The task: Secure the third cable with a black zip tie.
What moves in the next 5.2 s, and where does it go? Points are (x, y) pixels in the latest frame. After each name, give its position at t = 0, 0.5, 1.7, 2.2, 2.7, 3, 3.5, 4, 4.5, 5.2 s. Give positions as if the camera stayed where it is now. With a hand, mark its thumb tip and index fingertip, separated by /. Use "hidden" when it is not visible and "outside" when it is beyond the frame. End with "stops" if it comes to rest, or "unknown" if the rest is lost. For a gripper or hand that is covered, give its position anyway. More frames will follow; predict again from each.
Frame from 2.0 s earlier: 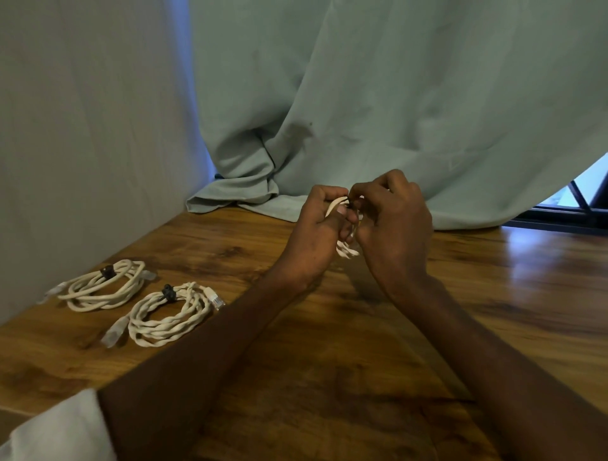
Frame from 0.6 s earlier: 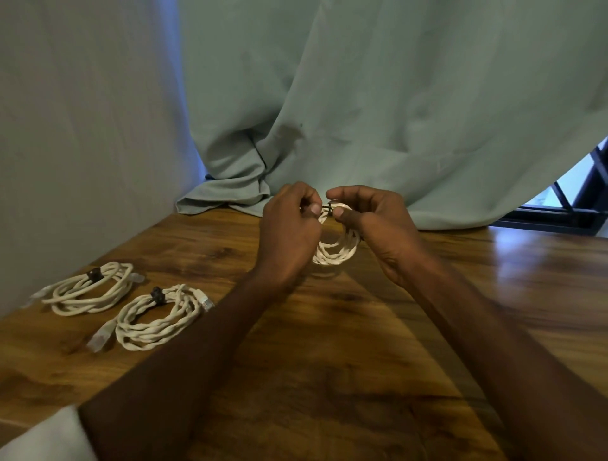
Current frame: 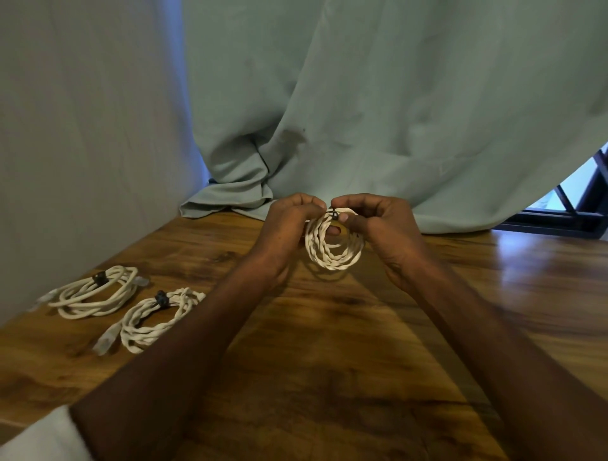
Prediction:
left hand: (320, 209)/(326, 211) (317, 211)/(324, 212) (319, 216)/(325, 213) (327, 216)/(330, 214) (323, 217)/(325, 208) (325, 217)/(335, 208) (321, 215)/(331, 209) (315, 212)/(323, 207) (326, 220)/(333, 212) (320, 216)/(332, 207)

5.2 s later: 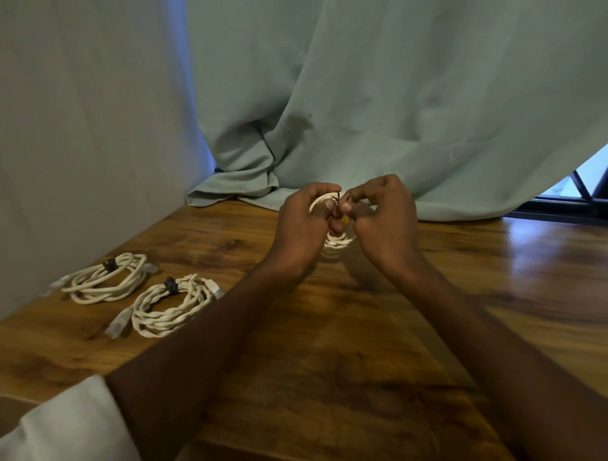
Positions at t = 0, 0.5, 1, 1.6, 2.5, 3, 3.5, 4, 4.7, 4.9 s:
small coiled white twisted cable: (334, 222) (334, 221) (350, 232) (339, 234) (332, 233) (330, 234) (330, 235) (331, 236) (336, 227) (335, 228)
black zip tie: (338, 200) (334, 199) (360, 205) (345, 198) (336, 203) (335, 203) (335, 201) (336, 206) (340, 200) (340, 199)
left hand: (326, 203)/(338, 194) (325, 198)/(333, 189) (350, 208)/(356, 202) (348, 211)/(340, 208) (331, 215)/(327, 191) (328, 213)/(323, 193) (328, 214)/(321, 195) (330, 216)/(324, 196) (331, 208)/(333, 199) (334, 204)/(333, 196)
right hand: (345, 202)/(343, 201) (345, 200)/(343, 197) (367, 198)/(361, 197) (354, 189)/(356, 187) (342, 205)/(337, 199) (340, 206)/(336, 198) (343, 201)/(338, 195) (344, 204)/(336, 210) (343, 204)/(346, 211) (340, 199)/(342, 203)

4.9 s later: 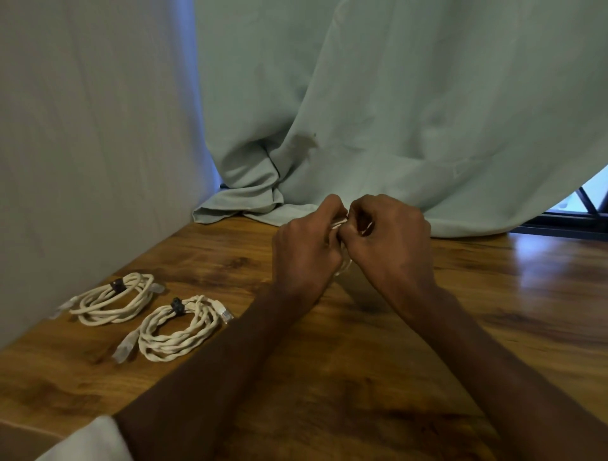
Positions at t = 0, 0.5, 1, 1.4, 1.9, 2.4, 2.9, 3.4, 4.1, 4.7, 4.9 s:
small coiled white twisted cable: (342, 248) (341, 245) (343, 245) (343, 248) (342, 244) (339, 243) (340, 245) (339, 252) (345, 263) (333, 258) (338, 252)
left hand: (341, 224)/(339, 216) (338, 222)/(337, 212) (340, 223)/(342, 214) (340, 223)/(340, 216) (343, 223)/(335, 214) (338, 222)/(327, 201) (341, 226)/(330, 194) (340, 235)/(332, 194) (353, 243)/(342, 203) (339, 235)/(339, 231) (345, 233)/(338, 224)
right hand: (346, 220)/(348, 223) (354, 216)/(351, 223) (352, 223)/(354, 225) (351, 218)/(351, 217) (358, 211)/(352, 207) (353, 214)/(342, 204) (355, 218)/(346, 211) (343, 223)/(333, 213) (352, 233)/(344, 234) (338, 224)/(330, 228) (357, 208)/(347, 203)

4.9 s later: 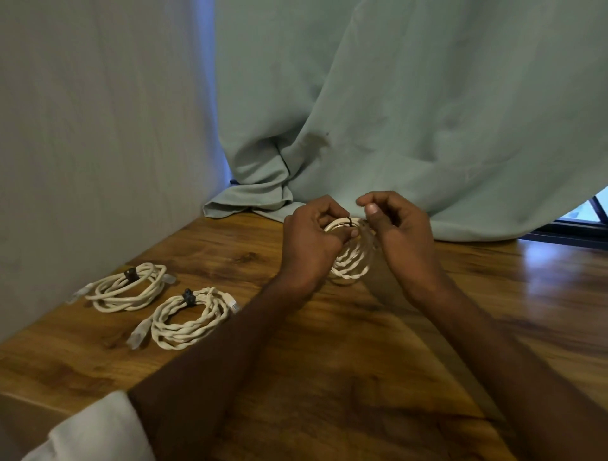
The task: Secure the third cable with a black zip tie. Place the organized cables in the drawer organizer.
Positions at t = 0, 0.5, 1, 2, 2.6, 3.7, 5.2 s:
small coiled white twisted cable: (348, 250) (350, 244) (353, 226) (346, 231) (355, 258) (146, 319) hidden
black zip tie: (350, 221) (348, 217) (353, 201) (353, 206) (359, 236) (115, 293) hidden
coiled white twisted cable with black strap: (190, 318) (190, 318) (190, 318) (190, 318) (190, 318) (235, 308) hidden
left hand: (356, 232)/(349, 223) (355, 229)/(344, 214) (348, 220)/(352, 222) (328, 213)/(337, 214) (346, 247)/(337, 229) (130, 321)/(114, 303) unknown
right hand: (369, 207)/(359, 203) (364, 221)/(356, 211) (370, 224)/(363, 215) (363, 225)/(347, 221) (373, 215)/(358, 235) (252, 327)/(247, 301) unknown

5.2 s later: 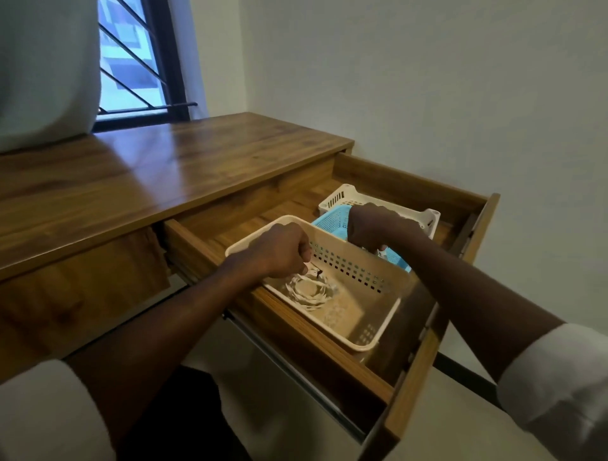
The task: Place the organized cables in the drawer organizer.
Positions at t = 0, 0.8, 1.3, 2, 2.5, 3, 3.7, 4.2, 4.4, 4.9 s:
small coiled white twisted cable: (307, 285) hidden hidden hidden hidden (325, 289) stops
coiled smooth white cable with black strap: outside outside outside outside outside (307, 162) hidden hidden hidden hidden
left hand: (302, 269)/(306, 259) outside unknown
right hand: (348, 243)/(350, 230) outside outside outside outside (311, 178)/(314, 169) (399, 229)/(400, 226) (387, 217)/(386, 212) (377, 236)/(370, 218) (400, 217)/(390, 213)

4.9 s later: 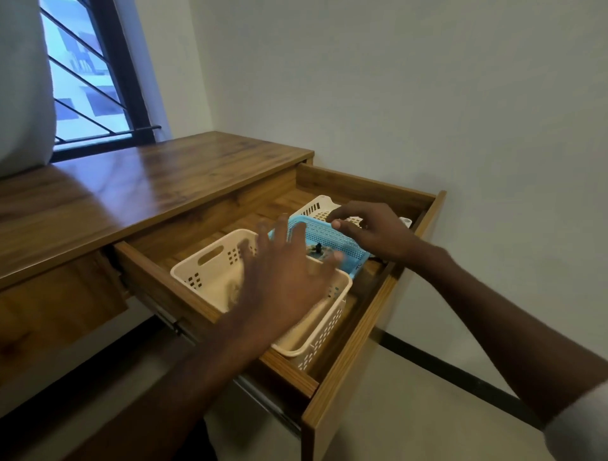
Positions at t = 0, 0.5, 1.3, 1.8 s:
wooden drawer: (290, 276) (280, 268) (256, 234) (237, 220)
left hand: (353, 259)/(313, 219) (361, 302)/(314, 229) (259, 255)/(203, 202) (211, 235)/(164, 194)
right hand: (338, 221)/(332, 218) (343, 216)/(336, 212) (259, 229)/(245, 202) (232, 228)/(228, 179)

